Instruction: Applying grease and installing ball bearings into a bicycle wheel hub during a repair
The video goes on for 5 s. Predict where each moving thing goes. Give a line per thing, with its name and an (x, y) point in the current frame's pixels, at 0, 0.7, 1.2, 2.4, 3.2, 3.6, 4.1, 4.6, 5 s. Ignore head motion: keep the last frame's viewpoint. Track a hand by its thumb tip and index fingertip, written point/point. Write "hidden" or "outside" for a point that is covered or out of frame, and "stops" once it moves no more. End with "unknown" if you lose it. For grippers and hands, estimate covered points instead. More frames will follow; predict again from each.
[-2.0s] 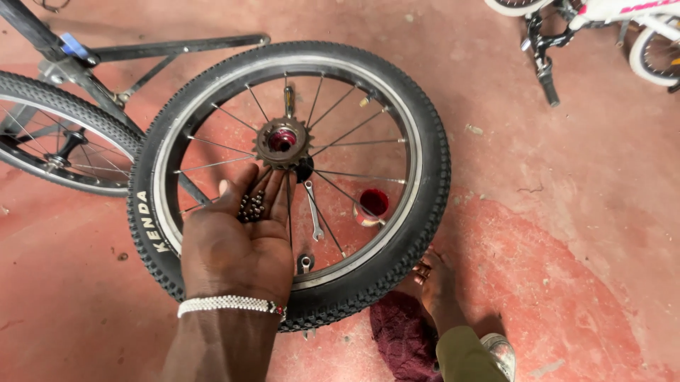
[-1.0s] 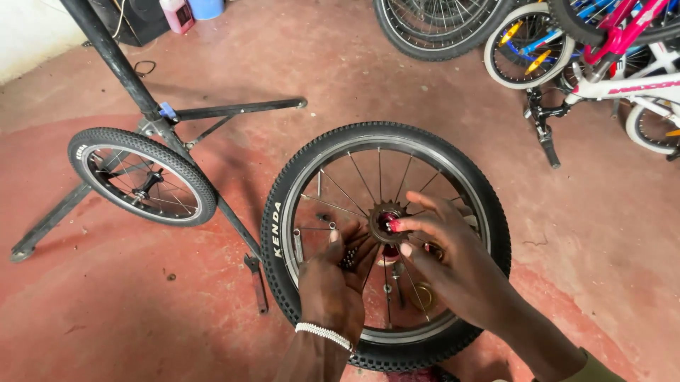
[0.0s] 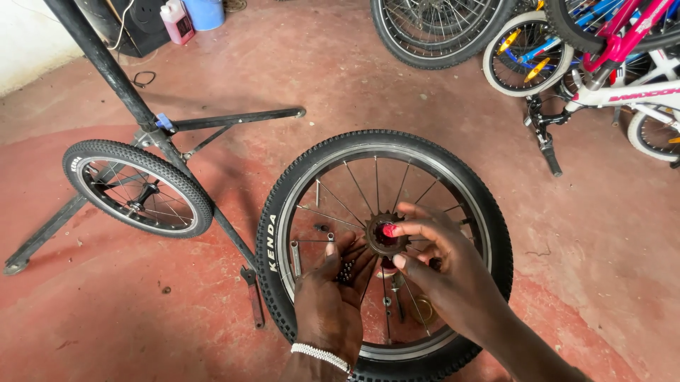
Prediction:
Kenda bicycle wheel with sprocket: (385, 255) (383, 252) (397, 253) (407, 251) (402, 247) (408, 249) (411, 252) (411, 248) (394, 245)
handful of steel ball bearings: (345, 272) (335, 269) (345, 270) (358, 263) (354, 263) (356, 266) (357, 268) (359, 266) (353, 268)
left hand: (329, 245)/(351, 236) (331, 241)/(349, 228) (337, 244)/(354, 230) (344, 243)/(369, 228) (339, 243)/(357, 232) (341, 246)/(361, 233) (354, 247)/(371, 232) (342, 248)/(360, 236) (339, 245)/(356, 234)
right hand: (396, 263)/(389, 240) (381, 287)/(348, 255) (377, 282)/(344, 264) (352, 271)/(355, 259) (353, 269)/(355, 265) (354, 273)/(358, 272) (354, 280)/(366, 268) (379, 252)/(374, 233) (391, 251)/(396, 211)

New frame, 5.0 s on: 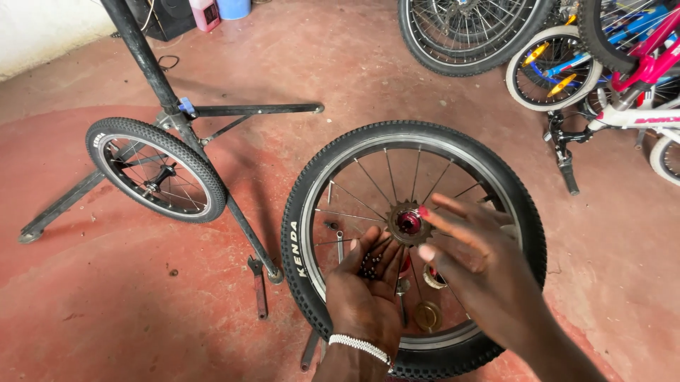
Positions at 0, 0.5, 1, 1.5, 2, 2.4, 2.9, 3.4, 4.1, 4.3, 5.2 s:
Kenda bicycle wheel with sprocket: (413, 246) (408, 243) (407, 244) (405, 243) (410, 246) (410, 242) (391, 227) (393, 230) (394, 230) (393, 230) (351, 204)
handful of steel ball bearings: (370, 265) (372, 267) (373, 269) (374, 266) (377, 276) (374, 264) (366, 249) (368, 253) (365, 253) (364, 252) (333, 226)
left hand: (357, 241)/(376, 231) (354, 244)/(374, 232) (358, 244)/(375, 233) (354, 243)/(373, 230) (352, 239)/(370, 227) (358, 242)/(378, 231) (350, 225)/(369, 217) (354, 228)/(373, 219) (352, 228)/(372, 218) (351, 231)/(370, 218) (319, 212)/(332, 204)
right hand: (415, 251)/(421, 211) (388, 260)/(407, 212) (385, 257)/(403, 224) (394, 251)/(409, 212) (383, 245)/(399, 211) (390, 247)/(403, 217) (398, 237)/(403, 216) (417, 242)/(428, 230) (409, 240)/(405, 216) (394, 241)/(402, 209) (470, 218)/(459, 223)

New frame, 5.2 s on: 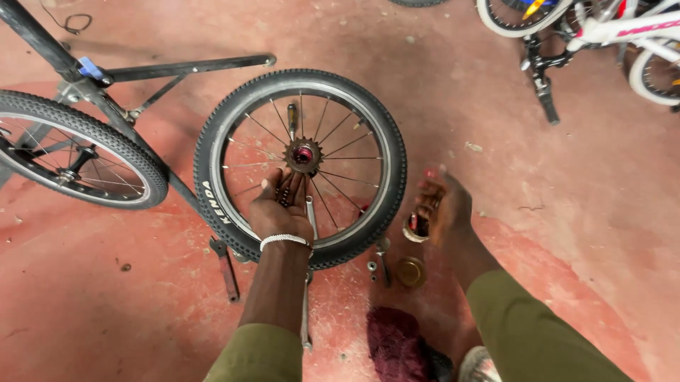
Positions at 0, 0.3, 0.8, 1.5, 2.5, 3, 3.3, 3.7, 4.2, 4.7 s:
Kenda bicycle wheel with sprocket: (301, 168) (313, 167) (320, 173) (347, 289) (371, 234) (360, 214) (360, 218) (373, 219) (407, 226) (405, 216)
handful of steel ball bearings: (284, 196) (290, 195) (296, 197) (305, 319) (320, 266) (308, 249) (306, 255) (321, 252) (337, 256) (333, 256)
tub of red grease: (364, 212) (386, 204) (421, 190) (459, 197) (465, 109) (431, 81) (426, 80) (441, 90) (470, 91) (445, 71)
left hand: (263, 182)/(278, 171) (276, 183)/(290, 173) (279, 184)/(293, 172) (275, 278)/(302, 260) (300, 232)/(326, 216) (286, 218)/(309, 200) (289, 220)/(312, 204) (300, 221)/(320, 205) (320, 226)/(343, 210) (316, 221)/(340, 203)
right hand: (440, 166)/(430, 173) (366, 217)/(385, 203) (403, 187)/(441, 184) (417, 230)/(473, 134) (412, 162)/(439, 161) (357, 289)/(324, 256) (344, 299)/(295, 256) (336, 281)/(324, 244) (329, 302)/(340, 283) (333, 288)/(328, 250)

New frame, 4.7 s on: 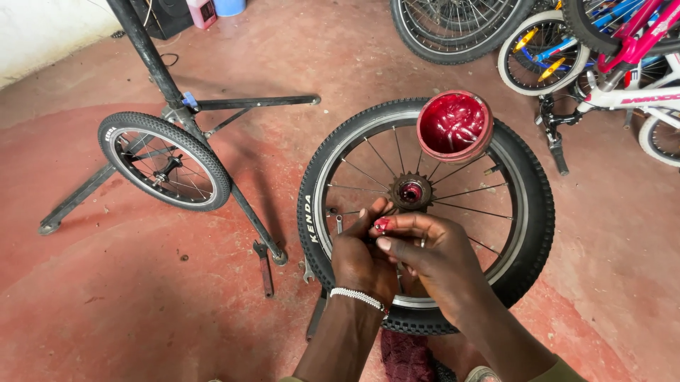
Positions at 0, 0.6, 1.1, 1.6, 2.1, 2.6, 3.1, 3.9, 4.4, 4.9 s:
Kenda bicycle wheel with sprocket: (425, 214) (422, 219) (416, 220) (409, 223) (415, 249) (419, 270) (410, 242) (378, 207) (371, 198) (364, 198)
handful of steel ball bearings: (374, 238) (372, 236) (370, 235) (370, 239) (364, 242) (363, 252) (355, 220) (326, 195) stops
tub of red grease: (455, 126) (459, 136) (461, 141) (451, 143) (481, 181) hidden hidden (464, 134) (463, 141) (421, 149)
left hand: (365, 213)/(382, 202) (366, 212)/(384, 206) (362, 213)/(380, 205) (358, 217)/(378, 209) (363, 220)/(383, 217) (367, 232)/(389, 234) (363, 201)/(383, 206) (333, 171)/(352, 176) (329, 169)/(348, 172) (322, 170)/(343, 170)
right hand: (379, 245)/(377, 225) (394, 227)/(377, 221) (445, 208)/(433, 189) (430, 216)/(419, 186) (443, 229)/(414, 207) (436, 239)/(417, 239) (431, 219)/(410, 224) (398, 190)/(380, 194) (401, 184)/(374, 192) (397, 150)/(387, 137)

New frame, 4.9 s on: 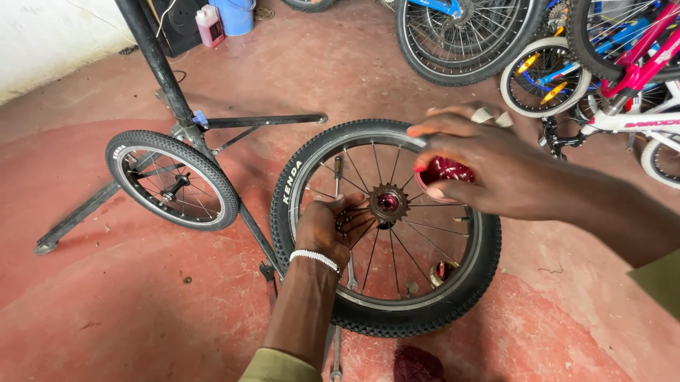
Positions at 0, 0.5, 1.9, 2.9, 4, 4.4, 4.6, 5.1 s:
Kenda bicycle wheel with sprocket: (386, 225) (388, 213) (395, 217) (401, 206) (403, 222) (404, 225) (402, 228) (395, 225)
handful of steel ball bearings: (342, 221) (345, 216) (351, 220) (350, 217) (361, 222) stops
tub of red grease: (446, 176) (451, 153) (453, 160) (451, 134) (462, 150) (464, 155) (463, 162) (459, 166)
left hand: (343, 195)/(363, 195) (345, 199)/(363, 192) (350, 203)/(369, 193) (347, 193)/(364, 187) (357, 199)/(378, 196) (357, 202)/(378, 200) (357, 204)/(377, 202) (353, 200)/(373, 199)
right hand: (432, 181)/(420, 167) (465, 189)/(476, 188) (458, 190)/(468, 194) (378, 231)/(354, 212) (428, 197)/(420, 183) (436, 200)/(429, 191) (435, 217)/(418, 192) (443, 249)/(409, 201)

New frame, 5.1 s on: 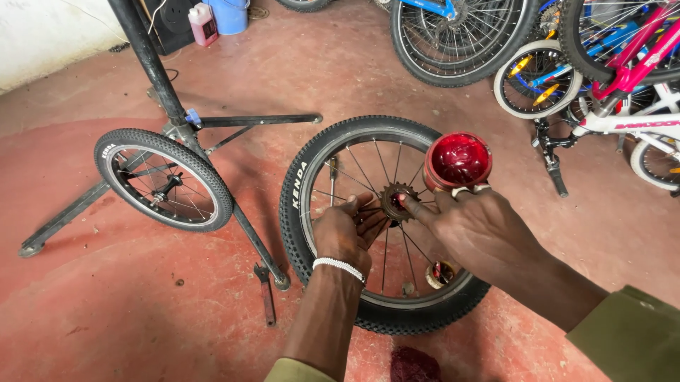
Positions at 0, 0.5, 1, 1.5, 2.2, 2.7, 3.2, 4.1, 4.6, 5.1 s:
Kenda bicycle wheel with sprocket: (393, 224) (391, 223) (385, 218) (382, 208) (381, 208) (382, 209) (389, 210) (388, 216) (387, 227) (387, 225)
tub of red grease: (458, 163) (461, 165) (449, 162) (452, 148) (449, 153) (448, 153) (457, 148) (454, 154) (450, 166) (447, 161)
right hand: (442, 247)/(408, 199) (448, 227)/(421, 207) (445, 191)/(436, 170) (466, 184)/(466, 186) (454, 189)/(464, 181) (460, 194)/(465, 158) (387, 219)/(363, 202) (407, 224)/(400, 191) (390, 222)/(398, 202) (385, 222)/(402, 195)

